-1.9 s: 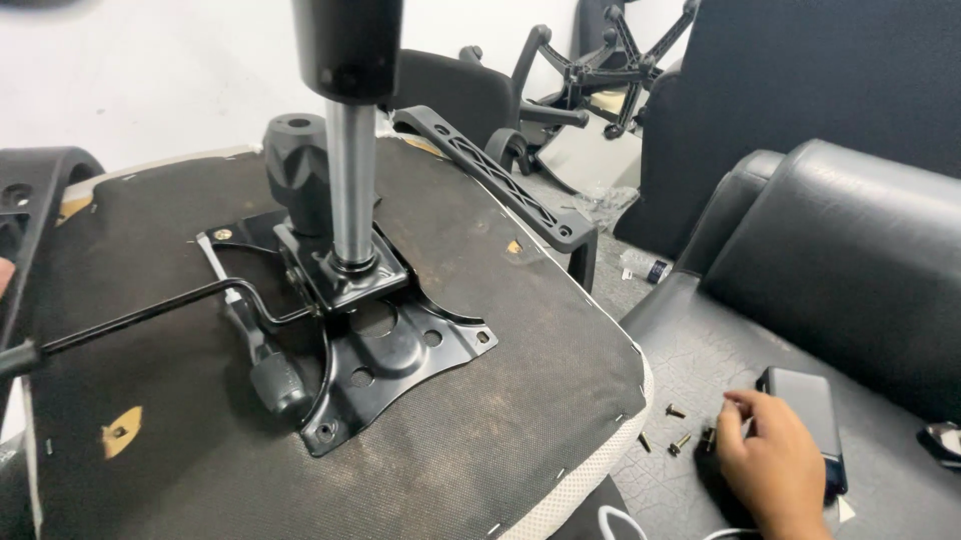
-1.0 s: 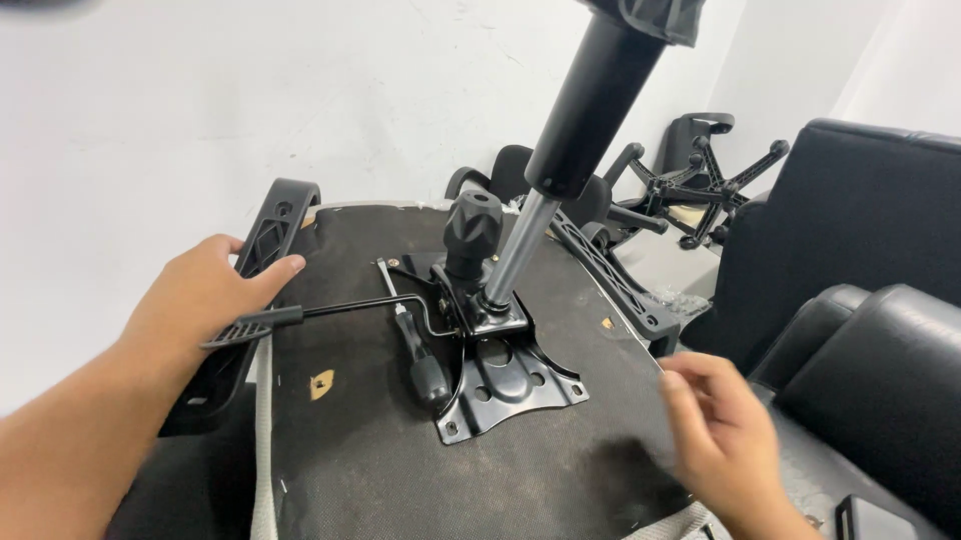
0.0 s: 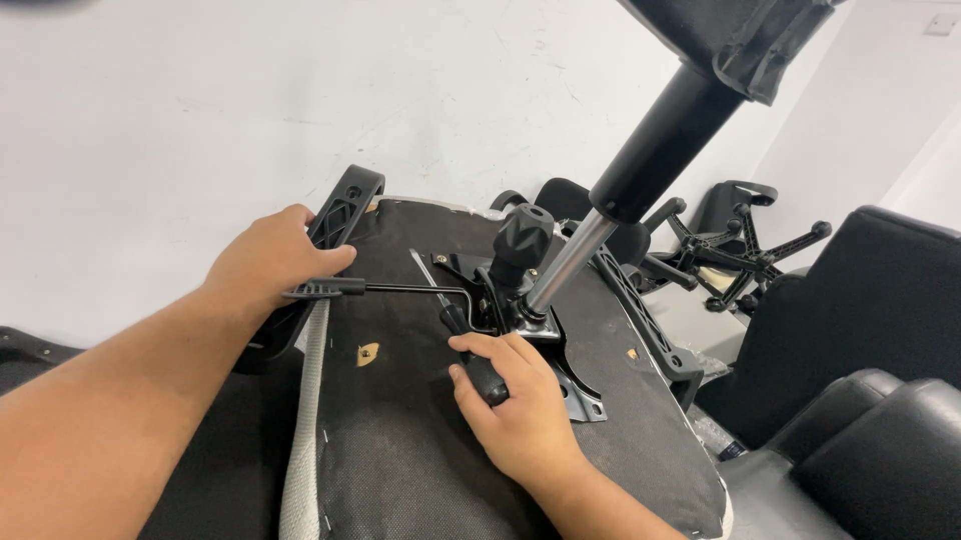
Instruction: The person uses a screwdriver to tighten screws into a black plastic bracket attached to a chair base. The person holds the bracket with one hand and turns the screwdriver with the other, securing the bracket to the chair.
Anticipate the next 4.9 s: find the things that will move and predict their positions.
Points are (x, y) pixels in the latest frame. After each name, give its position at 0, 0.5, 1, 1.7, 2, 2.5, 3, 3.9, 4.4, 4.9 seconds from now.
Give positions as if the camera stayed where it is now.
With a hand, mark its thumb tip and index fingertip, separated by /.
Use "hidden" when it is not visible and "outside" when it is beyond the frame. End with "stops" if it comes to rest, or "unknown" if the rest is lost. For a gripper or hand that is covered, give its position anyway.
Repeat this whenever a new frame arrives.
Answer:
black-handled screwdriver: (463, 337) (494, 373) (462, 378) (449, 385) (438, 392) (436, 385) (544, 207) (492, 195) (482, 193) (478, 196)
black plastic armrest bracket: (320, 255) (322, 256) (316, 254) (302, 248) (300, 249) (304, 253) (310, 256) (318, 255) stops
left hand: (345, 260)/(314, 240) (348, 261)/(321, 252) (350, 268)/(303, 286) (329, 252)/(311, 257) (330, 247)/(298, 200) (368, 251)/(312, 193) (371, 253)/(306, 221) (363, 244)/(314, 224) unknown
right hand: (453, 377)/(458, 344) (480, 389)/(502, 361) (439, 405)/(451, 377) (428, 419)/(438, 390) (420, 430)/(425, 398) (423, 420)/(437, 371) (524, 213)/(584, 182) (483, 178)/(515, 145) (528, 95)/(499, 134) (511, 86)/(489, 136)

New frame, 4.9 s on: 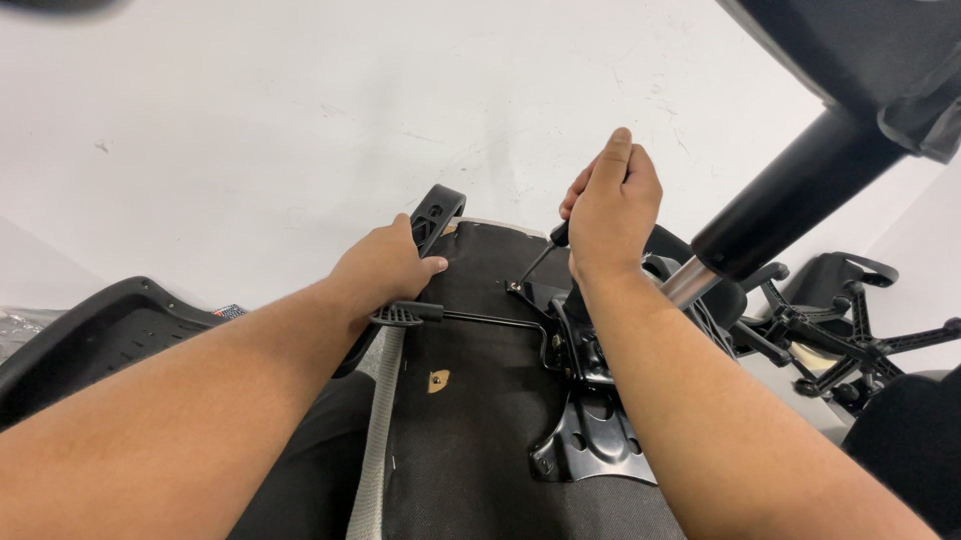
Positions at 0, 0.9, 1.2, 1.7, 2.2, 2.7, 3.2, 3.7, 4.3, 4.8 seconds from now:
black-handled screwdriver: (566, 231) (565, 237) (551, 238) (550, 233) (562, 238) (565, 235) (559, 237) (559, 248) (550, 241) (541, 272)
black plastic armrest bracket: (402, 267) (407, 272) (407, 274) (405, 273) (411, 273) (410, 271) (406, 273) (406, 280) (412, 289) (418, 282)
small brass screw: (512, 287) (517, 289) (513, 289) (510, 288) (512, 291) (509, 289) (506, 290) (506, 298) stops
left hand: (440, 264)/(399, 238) (441, 270)/(403, 245) (440, 272)/(402, 248) (439, 270)/(402, 249) (441, 272)/(405, 249) (439, 271)/(402, 249) (436, 271)/(400, 248) (434, 280)/(398, 256) (438, 288)/(404, 267) (443, 282)/(408, 260)
right hand: (622, 129)/(591, 176) (621, 128)/(591, 180) (615, 125)/(590, 184) (603, 121)/(586, 176) (606, 147)/(601, 190) (610, 150)/(606, 190) (613, 145)/(592, 174) (604, 173)/(598, 194) (566, 172)/(569, 195) (616, 153)/(584, 198)

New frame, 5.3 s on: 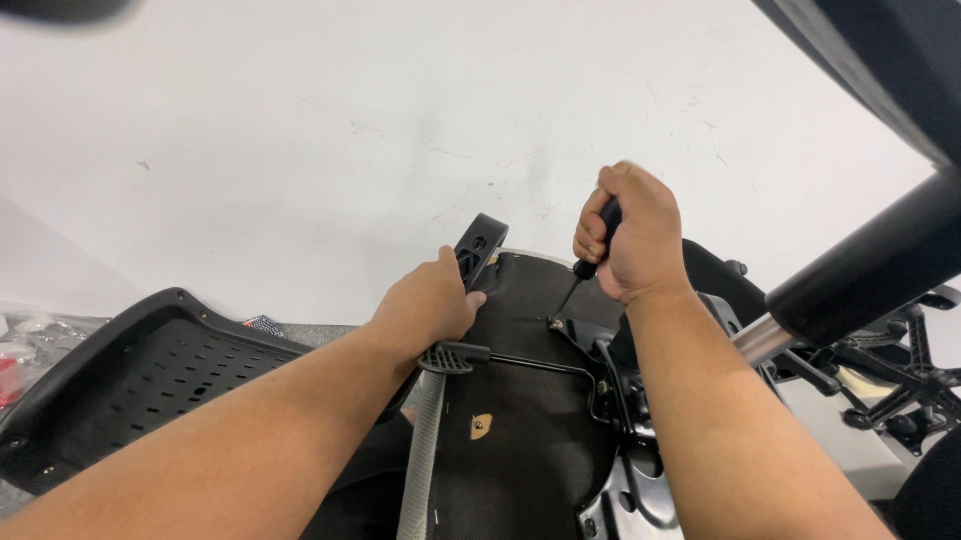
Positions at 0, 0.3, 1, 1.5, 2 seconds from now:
black-handled screwdriver: (592, 258) (596, 258) (617, 259) (588, 251) (592, 274)
right hand: (616, 166)/(622, 203) (636, 148)/(621, 194) (695, 156)/(662, 193) (606, 157)/(612, 183) (648, 176)/(627, 209)

